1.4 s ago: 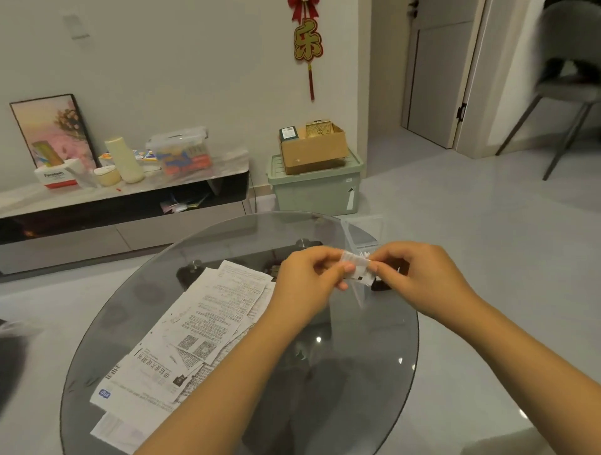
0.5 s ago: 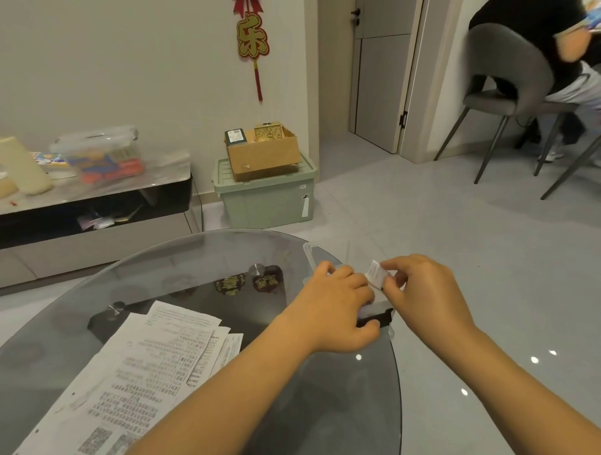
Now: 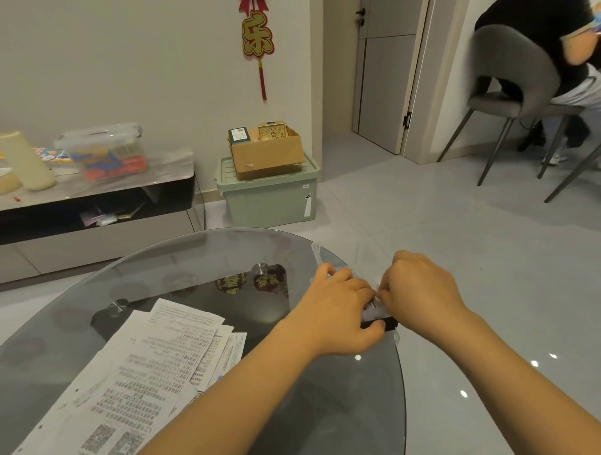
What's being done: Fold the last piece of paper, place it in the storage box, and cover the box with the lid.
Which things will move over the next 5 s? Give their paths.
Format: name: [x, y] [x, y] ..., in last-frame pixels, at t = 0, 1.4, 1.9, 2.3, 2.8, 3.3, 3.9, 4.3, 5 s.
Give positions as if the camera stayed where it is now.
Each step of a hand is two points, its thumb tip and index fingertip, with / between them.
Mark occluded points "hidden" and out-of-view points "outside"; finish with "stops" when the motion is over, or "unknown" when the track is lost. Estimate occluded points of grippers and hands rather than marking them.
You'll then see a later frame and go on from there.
white leaflet with QR codes: [154, 387] [154, 387] [161, 375] [183, 388] [207, 423] [248, 427] [262, 421] [265, 448] [259, 453]
left hand: [384, 319]/[370, 306] [332, 328]/[330, 283] [186, 451]/[137, 398] outside/[169, 422] outside/[207, 445] outside/[194, 397] outside/[253, 440] outside/[266, 438] outside
right hand: [385, 282]/[382, 286] [343, 293]/[332, 273] [246, 408]/[231, 383] [218, 438]/[201, 396] [223, 434]/[230, 452] [273, 398]/[266, 381] [285, 424]/[272, 397] outside outside

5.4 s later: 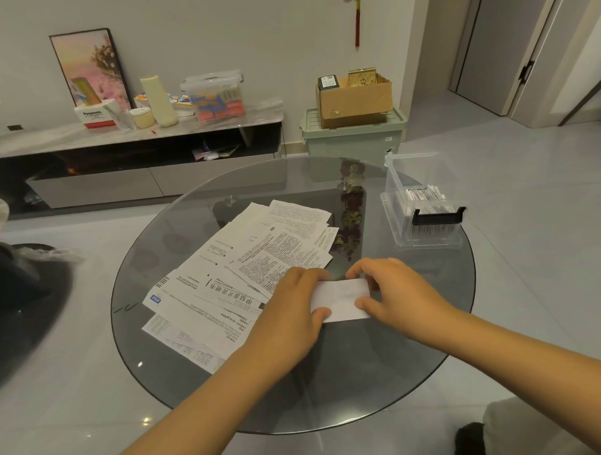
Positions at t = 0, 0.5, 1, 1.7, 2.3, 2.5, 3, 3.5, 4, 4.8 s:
white leaflet with QR codes: [339, 300] [336, 302] [334, 300] [334, 294] [331, 297] [334, 295] [352, 259] [413, 190] [469, 152] [462, 155]
left hand: [330, 303]/[332, 267] [336, 310]/[334, 292] [338, 324]/[337, 295] [329, 294]/[331, 284] [339, 301]/[335, 278] [337, 302]/[325, 306] [344, 262]/[344, 266] [389, 198]/[397, 191] [449, 194]/[453, 192] [464, 202]/[438, 208]
right hand: [353, 293]/[341, 270] [354, 292]/[345, 287] [345, 315]/[334, 306] [342, 294]/[337, 281] [334, 301]/[329, 287] [331, 301]/[330, 289] [362, 252]/[356, 251] [419, 195]/[408, 199] [484, 169]/[477, 166] [476, 167]/[475, 175]

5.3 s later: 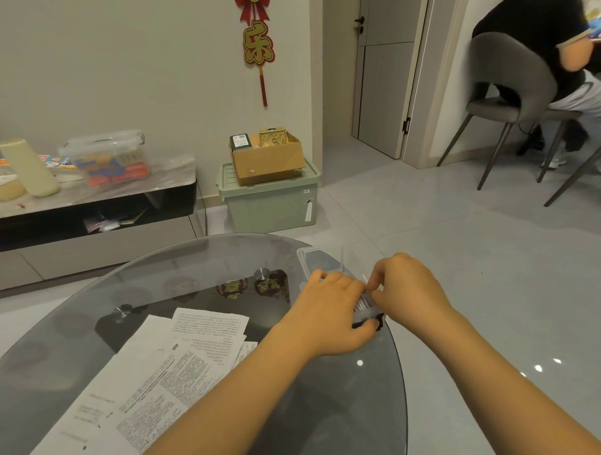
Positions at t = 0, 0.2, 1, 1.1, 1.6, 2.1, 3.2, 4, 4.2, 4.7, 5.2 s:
white leaflet with dense text: [163, 394] [163, 394] [163, 394] [163, 394] [187, 390] [205, 419] outside outside outside outside outside
left hand: [379, 318]/[367, 294] [378, 321]/[373, 289] [351, 324]/[344, 279] [330, 340]/[321, 292] [221, 432]/[184, 384] [209, 453]/outside outside outside outside outside/[215, 425] outside
right hand: [375, 287]/[369, 287] [379, 290]/[371, 290] [352, 288]/[343, 279] [335, 304]/[323, 296] [273, 397]/[261, 384] [245, 452]/[229, 409] [282, 441]/[254, 437] outside outside/[257, 447] outside/[233, 400] outside/[231, 454]

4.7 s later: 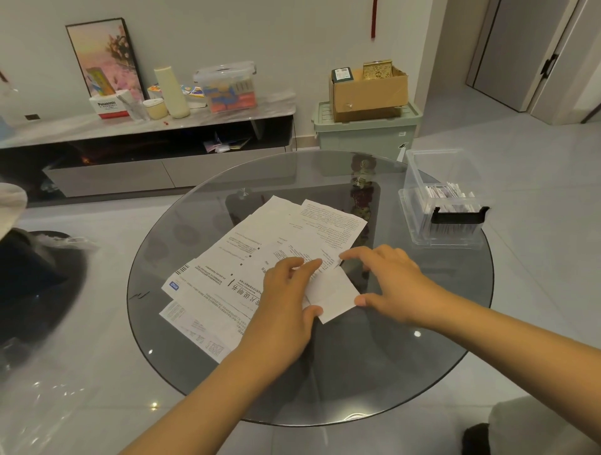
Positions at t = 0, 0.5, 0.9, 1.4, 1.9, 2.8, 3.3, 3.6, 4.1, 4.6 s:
white leaflet with dense text: [332, 292] [336, 291] [340, 301] [344, 304] [355, 315] [421, 219] [498, 152] [501, 167] [482, 190] hidden
left hand: [320, 299]/[322, 255] [332, 311]/[326, 318] [328, 297]/[335, 288] [324, 306]/[330, 306] [347, 318]/[354, 304] [397, 224]/[398, 203] [483, 189]/[485, 180] [487, 214]/[484, 199] [488, 211]/[471, 202] [489, 216]/[489, 192]
right hand: [348, 291]/[335, 247] [340, 306]/[330, 282] [342, 295]/[352, 295] [345, 295]/[337, 285] [353, 316]/[346, 301] [421, 216]/[409, 218] [494, 167]/[498, 139] [494, 178]/[491, 162] [494, 186]/[483, 188] [510, 183]/[492, 175]

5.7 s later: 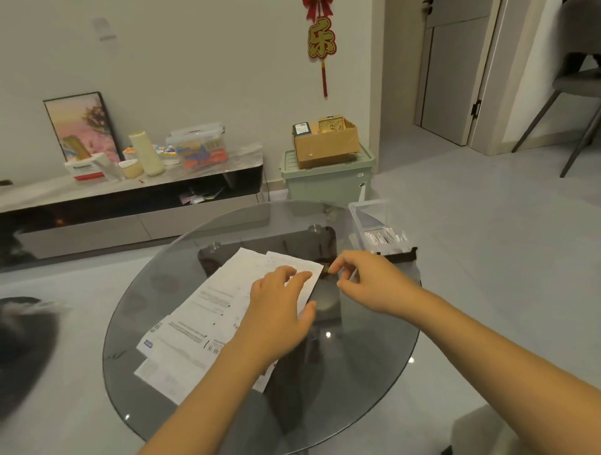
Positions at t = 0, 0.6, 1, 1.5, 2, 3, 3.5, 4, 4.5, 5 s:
small thin white printed leaflet: hidden [258, 333] [266, 350] [272, 343] [284, 341] [280, 347] [273, 352] [273, 345] [301, 281] [384, 202]
large printed sheet with black logo: [282, 265] [282, 265] [282, 265] [282, 265] [282, 265] [280, 320] [275, 286] stops
left hand: [316, 295]/[313, 264] [268, 335]/[264, 319] [281, 335]/[273, 350] [281, 346]/[279, 351] [293, 347]/[273, 298] [290, 343]/[286, 339] [288, 347]/[288, 325] [283, 329]/[287, 316] [302, 279]/[304, 290] [360, 223]/[363, 218]
right hand: [340, 278]/[327, 272] [300, 338]/[290, 311] [286, 353]/[276, 333] [307, 336]/[310, 342] [321, 338]/[326, 319] [300, 332]/[304, 314] [293, 349]/[286, 333] [297, 358]/[288, 332] [315, 276]/[314, 280] [394, 206]/[397, 215]

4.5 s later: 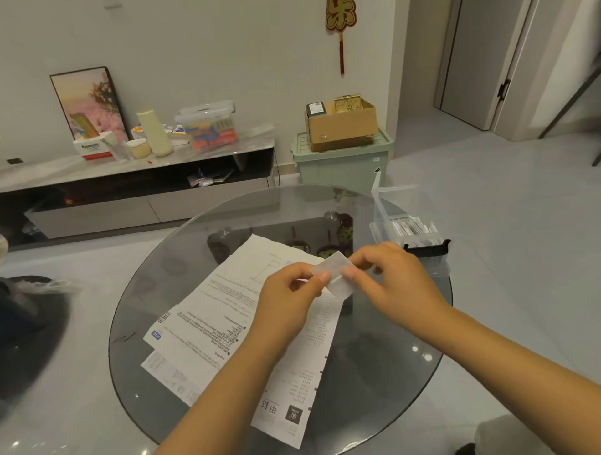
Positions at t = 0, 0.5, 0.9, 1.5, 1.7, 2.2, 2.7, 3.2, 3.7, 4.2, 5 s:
small thin white printed leaflet: [335, 275] [423, 201] [446, 202] [430, 224] [436, 212] [439, 210] [430, 224] hidden hidden hidden hidden
large printed sheet with black logo: [302, 352] [302, 352] [302, 352] [302, 352] [302, 352] [302, 352] [302, 352] [302, 352] [302, 352] [302, 352] [299, 329]
left hand: [326, 269]/[327, 280] [392, 208]/[396, 203] [450, 240]/[445, 235] [439, 242]/[430, 244] [438, 241]/[429, 242] [443, 248]/[440, 229] [445, 244]/[432, 240] [438, 250]/[439, 215] [435, 246]/[439, 210] [364, 285]/[363, 247] [283, 331]/[274, 303]
right hand: [341, 266]/[340, 270] [432, 191]/[435, 200] [448, 192]/[448, 202] [442, 210]/[438, 212] [447, 195]/[445, 202] [449, 192]/[448, 200] [440, 207]/[438, 209] [445, 215]/[441, 208] [453, 209]/[440, 198] [378, 260]/[365, 253] [311, 361]/[304, 317]

